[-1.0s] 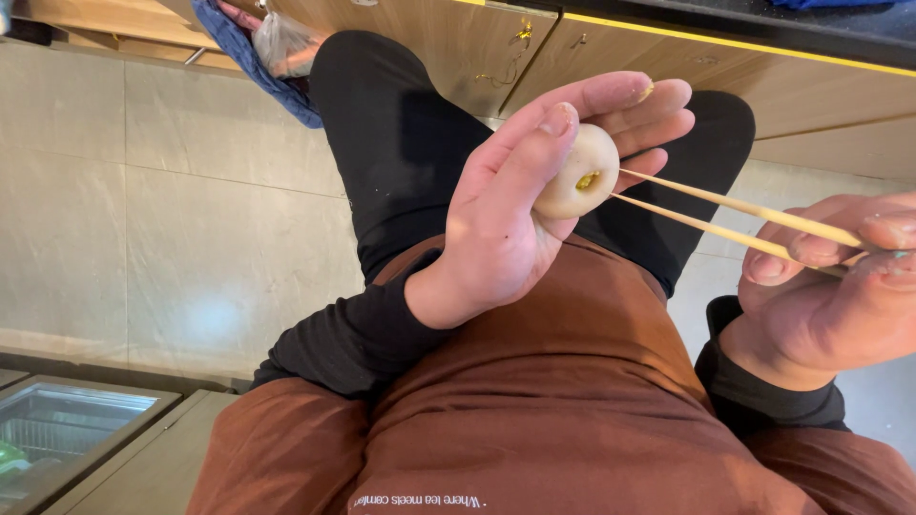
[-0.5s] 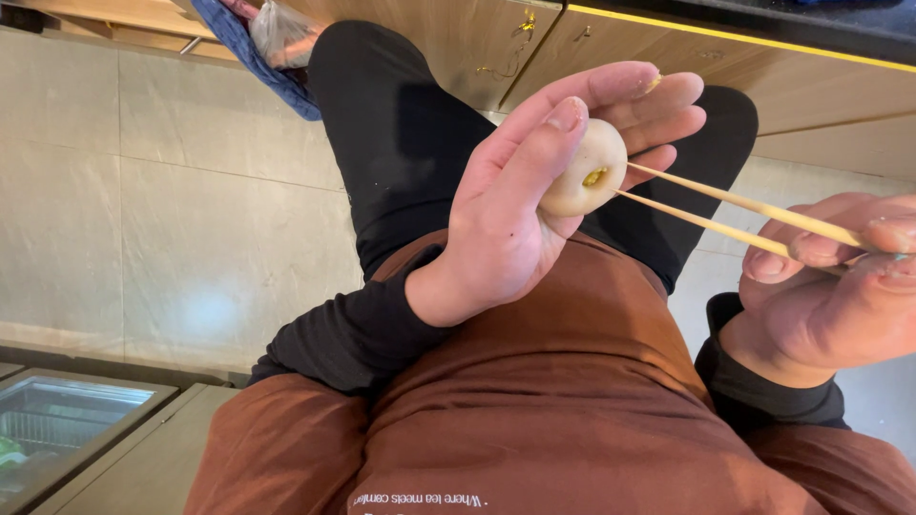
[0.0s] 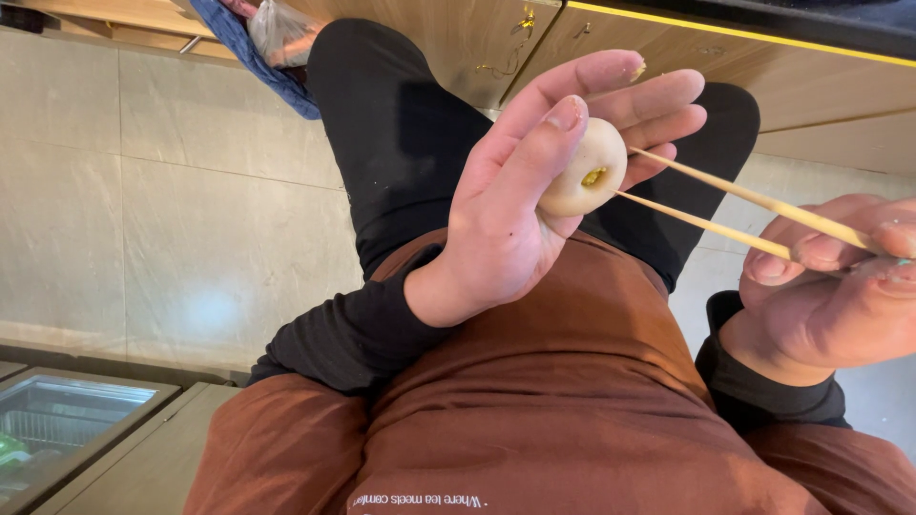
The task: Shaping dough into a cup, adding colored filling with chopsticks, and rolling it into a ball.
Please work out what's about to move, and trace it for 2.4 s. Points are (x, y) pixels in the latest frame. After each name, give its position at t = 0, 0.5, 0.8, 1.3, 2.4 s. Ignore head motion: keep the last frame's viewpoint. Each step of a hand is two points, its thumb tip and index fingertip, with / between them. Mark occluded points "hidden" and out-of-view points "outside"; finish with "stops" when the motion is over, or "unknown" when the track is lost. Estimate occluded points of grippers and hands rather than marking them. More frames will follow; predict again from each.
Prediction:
white dough ball with yellow filling: (585, 167) (584, 166) (583, 165) (581, 165) (534, 126)
pair of wooden chopsticks: (761, 222) (759, 217) (757, 216) (753, 214) (746, 179)
left hand: (572, 112)/(636, 68) (571, 115)/(612, 61) (571, 113)/(611, 58) (566, 117)/(597, 54) (496, 59)/(556, 76)
right hand: (894, 268)/(879, 229) (891, 256)/(867, 226) (890, 254)/(861, 219) (889, 248)/(859, 218) (891, 198)/(848, 175)

